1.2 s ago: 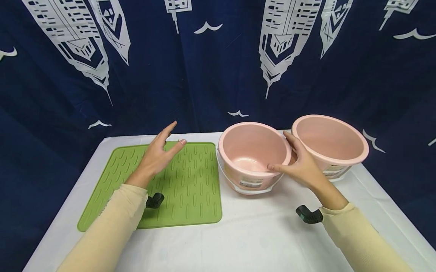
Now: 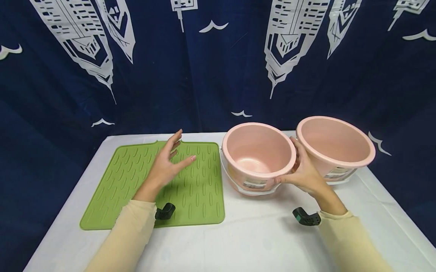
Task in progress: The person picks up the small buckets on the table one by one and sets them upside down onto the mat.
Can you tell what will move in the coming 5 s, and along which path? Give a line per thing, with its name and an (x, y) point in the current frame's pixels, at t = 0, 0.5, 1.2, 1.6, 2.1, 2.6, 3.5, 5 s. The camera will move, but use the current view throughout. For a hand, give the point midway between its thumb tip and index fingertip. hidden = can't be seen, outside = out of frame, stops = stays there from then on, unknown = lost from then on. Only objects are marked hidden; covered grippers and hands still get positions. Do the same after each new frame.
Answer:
pink plastic bucket with white handle: (258, 159) (258, 159) (256, 158) (255, 157) (247, 156) (246, 155) (239, 152) (233, 150)
left hand: (193, 142) (200, 147) (214, 149) (217, 150) (216, 150) (218, 152) (212, 152) (206, 153)
right hand: (287, 158) (286, 157) (285, 156) (283, 156) (277, 157) (275, 157) (270, 157) (265, 160)

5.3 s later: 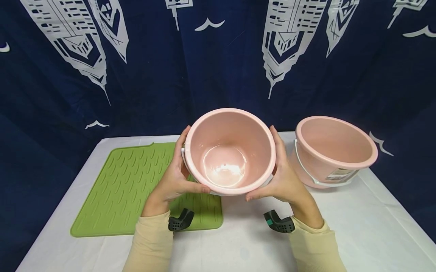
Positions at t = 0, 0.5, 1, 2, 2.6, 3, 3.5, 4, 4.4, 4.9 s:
pink plastic bucket with white handle: (230, 152) (230, 151) (230, 151) (235, 145) (233, 144) (229, 145) (219, 147) (219, 151) (222, 152) (226, 157)
right hand: (264, 162) (264, 160) (263, 160) (279, 148) (281, 146) (276, 148) (278, 146) (281, 149) (278, 153) (260, 159)

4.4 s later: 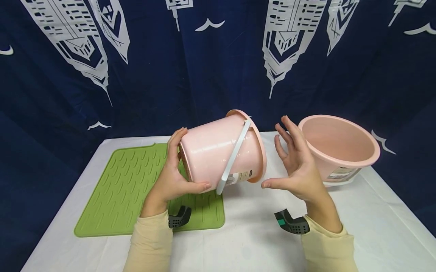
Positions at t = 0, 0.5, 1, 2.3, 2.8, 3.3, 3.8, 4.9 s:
pink plastic bucket with white handle: (223, 152) (228, 157) (229, 158) (227, 164) (228, 159) (228, 151) (221, 153) (231, 152)
left hand: (202, 158) (213, 163) (217, 164) (222, 170) (219, 163) (205, 148) (202, 146) (212, 154)
right hand: (279, 152) (261, 158) (249, 165) (239, 173) (240, 167) (249, 156) (243, 160) (260, 151)

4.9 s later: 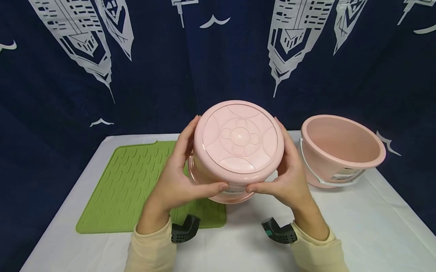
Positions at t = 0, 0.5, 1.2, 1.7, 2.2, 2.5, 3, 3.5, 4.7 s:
pink plastic bucket with white handle: (236, 151) (226, 147) (144, 126) (127, 142) (128, 151) (126, 155) stops
pink plastic bucket with white handle: (339, 151) (339, 151) (339, 151) (339, 151) (339, 151) (339, 151) (339, 151) (337, 150) (310, 140)
left hand: (216, 154) (215, 145) (132, 111) (111, 125) (113, 138) (109, 144) (102, 144) (101, 118) (238, 137)
right hand: (266, 150) (271, 151) (302, 138) (335, 134) (363, 141) (359, 145) (358, 149) (356, 151) (334, 142)

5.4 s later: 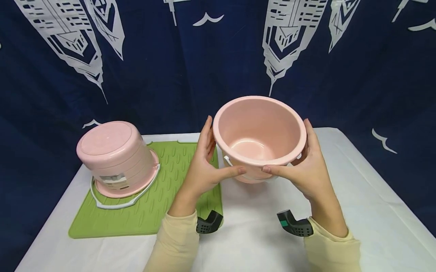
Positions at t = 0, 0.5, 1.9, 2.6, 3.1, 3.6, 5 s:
pink plastic bucket with white handle: (258, 140) (243, 140) (243, 162) (255, 141) (258, 135) (253, 138) (236, 143)
left hand: (230, 140) (217, 142) (214, 163) (212, 143) (218, 151) (218, 154) (210, 152)
right hand: (290, 141) (277, 147) (280, 169) (288, 151) (302, 143) (302, 144) (300, 145)

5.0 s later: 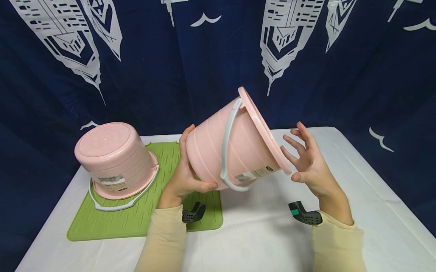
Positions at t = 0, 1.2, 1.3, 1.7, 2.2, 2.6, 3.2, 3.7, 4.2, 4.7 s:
pink plastic bucket with white handle: (235, 143) (243, 154) (243, 156) (242, 160) (242, 162) (241, 162) (240, 163) (241, 161) (241, 156) (238, 154)
left hand: (209, 152) (224, 159) (225, 160) (227, 161) (229, 162) (230, 163) (233, 164) (232, 162) (222, 155) (214, 149)
right hand: (298, 145) (287, 155) (283, 157) (272, 163) (252, 171) (250, 170) (249, 169) (249, 167) (258, 159) (258, 156)

